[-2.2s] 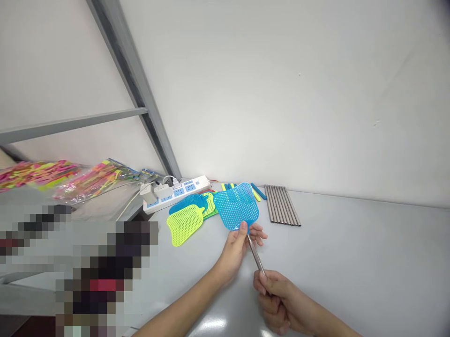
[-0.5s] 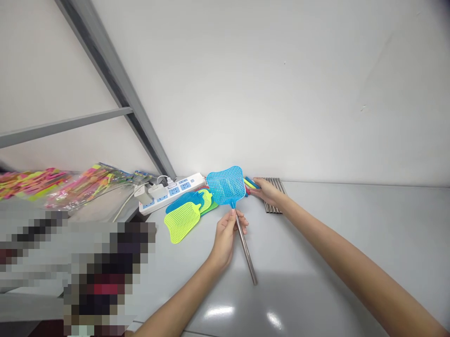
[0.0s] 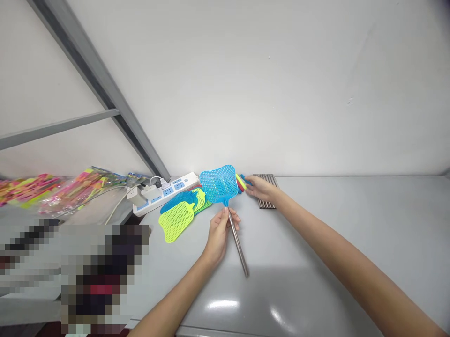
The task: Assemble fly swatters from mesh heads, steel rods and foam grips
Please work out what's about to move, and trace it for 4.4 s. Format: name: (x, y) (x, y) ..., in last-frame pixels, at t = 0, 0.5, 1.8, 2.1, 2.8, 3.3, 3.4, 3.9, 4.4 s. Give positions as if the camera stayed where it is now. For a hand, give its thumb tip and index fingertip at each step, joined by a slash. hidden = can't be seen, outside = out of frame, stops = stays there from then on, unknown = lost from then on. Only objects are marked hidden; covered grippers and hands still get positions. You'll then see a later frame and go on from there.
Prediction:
blue mesh swatter head with steel rod: (219, 185) (221, 183) (203, 192) (198, 194) (198, 205) (199, 206) (200, 205) (209, 218) (213, 218)
blue foam grip: (247, 181) (263, 169) (316, 208) (308, 219) (304, 228) (304, 229) (303, 230) (300, 238) (296, 241)
left hand: (228, 210)/(236, 214) (230, 209)/(237, 213) (227, 206)/(228, 206) (222, 204)/(225, 203) (230, 210)/(232, 210) (234, 211)/(234, 210) (235, 211)/(234, 210) (247, 220)/(255, 228) (253, 225)/(259, 227)
right hand: (245, 177)/(244, 176) (262, 174)/(261, 169) (315, 212)/(303, 209) (306, 229)/(292, 226) (303, 239)/(287, 231) (303, 239)/(289, 232) (303, 238)/(288, 233) (301, 242)/(287, 239) (298, 244)/(287, 248)

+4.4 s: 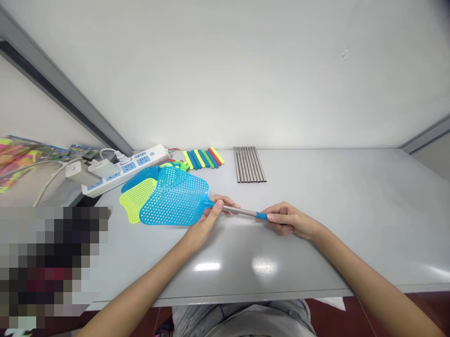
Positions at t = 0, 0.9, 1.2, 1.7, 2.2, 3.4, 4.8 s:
blue mesh swatter head with steel rod: (176, 198) (208, 143) (209, 145) (213, 151) (195, 162) (204, 160) (202, 165)
blue foam grip: (265, 217) (253, 218) (253, 216) (253, 215) (250, 221) (249, 220) (249, 224)
left hand: (223, 203)/(231, 204) (220, 156)/(232, 165) (228, 161)/(234, 171) (227, 167)/(235, 178) (213, 179)/(226, 187) (214, 174)/(231, 180) (213, 183)/(229, 192)
right hand: (269, 218)/(259, 222) (254, 203)/(252, 223) (255, 203)/(254, 223) (255, 205)/(255, 224) (249, 211)/(253, 229) (248, 216)/(245, 227) (248, 218)/(245, 230)

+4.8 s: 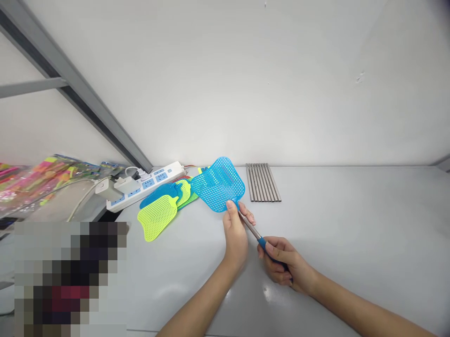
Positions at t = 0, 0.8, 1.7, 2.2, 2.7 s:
blue mesh swatter head with steel rod: (219, 185) (219, 186) (230, 200) (237, 214) (238, 223)
blue foam grip: (268, 251) (269, 250) (318, 240) (332, 240) (335, 242)
left hand: (230, 204)/(247, 214) (229, 202)/(244, 212) (251, 206)/(261, 199) (267, 215)/(269, 231) (273, 221)/(275, 243)
right hand: (266, 243)/(263, 257) (265, 239)/(259, 252) (281, 220)/(274, 233) (280, 219)/(277, 236) (278, 223)/(282, 246)

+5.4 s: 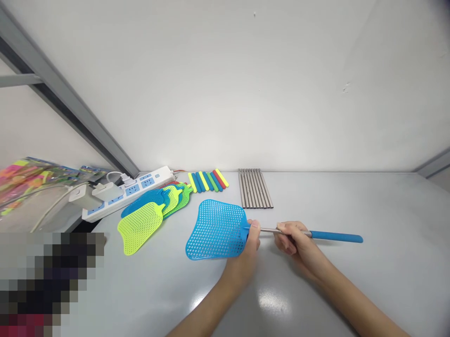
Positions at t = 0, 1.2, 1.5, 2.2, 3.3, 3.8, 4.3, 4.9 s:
blue mesh swatter head with steel rod: (219, 230) (217, 235) (213, 233) (215, 228) (209, 211) (204, 208) (202, 211) (199, 217)
blue foam grip: (337, 237) (329, 240) (328, 243) (331, 251) (325, 250) (330, 241) (330, 237) (332, 242)
left hand: (256, 222)/(251, 245) (249, 224)/(266, 219) (255, 223)/(268, 219) (263, 229)/(276, 226) (246, 218)/(257, 221) (239, 212)/(249, 215) (239, 214)/(248, 215) (253, 219)/(266, 222)
right hand: (277, 224)/(291, 250) (271, 229)/(271, 251) (272, 229)/(270, 254) (269, 227)/(268, 254) (270, 226)/(276, 246) (274, 222)/(284, 241) (276, 220)/(286, 240) (272, 225)/(282, 246)

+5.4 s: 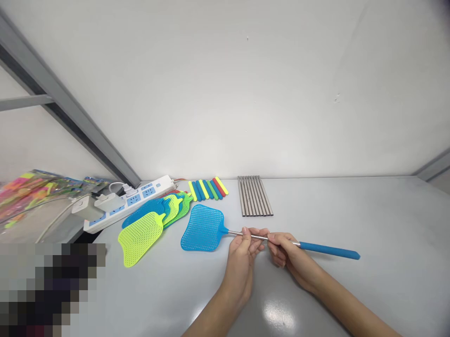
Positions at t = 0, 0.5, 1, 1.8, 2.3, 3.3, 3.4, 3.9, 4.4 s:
blue mesh swatter head with steel rod: (205, 228) (200, 223) (190, 218) (182, 221) (171, 233) (154, 257) (156, 257) (159, 252) (162, 248)
left hand: (248, 228)/(261, 232) (245, 223)/(254, 231) (239, 219)/(244, 227) (245, 224)/(255, 229) (265, 232)/(267, 257) (264, 238)/(273, 281) (263, 239)/(274, 278) (265, 241)/(282, 277) (262, 242)/(264, 278)
right hand: (270, 235)/(280, 255) (270, 233)/(284, 252) (273, 231)/(287, 249) (276, 233)/(284, 254) (270, 240)/(277, 263) (272, 243)/(282, 272) (271, 243)/(282, 271) (274, 244)/(290, 268) (274, 243)/(293, 263)

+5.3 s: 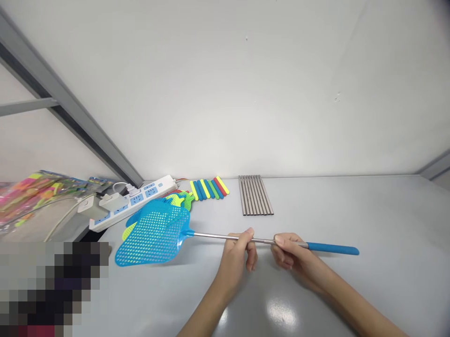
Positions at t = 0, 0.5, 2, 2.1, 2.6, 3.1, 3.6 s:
blue mesh swatter head with steel rod: (156, 233) (149, 253) (155, 244) (154, 243) (151, 244) (152, 242) (149, 241)
blue foam grip: (333, 249) (328, 253) (337, 246) (336, 243) (337, 241) (339, 241) (343, 237)
left hand: (251, 230)/(252, 268) (267, 241)/(275, 273) (260, 233)/(249, 260) (258, 228)/(249, 260) (251, 221)/(245, 259) (251, 222)/(242, 256) (246, 220)/(235, 252)
right hand: (277, 238)/(289, 261) (271, 245)/(285, 272) (278, 238)/(296, 256) (279, 238)/(298, 256) (281, 236)/(298, 254) (282, 235)/(300, 253) (286, 231)/(305, 250)

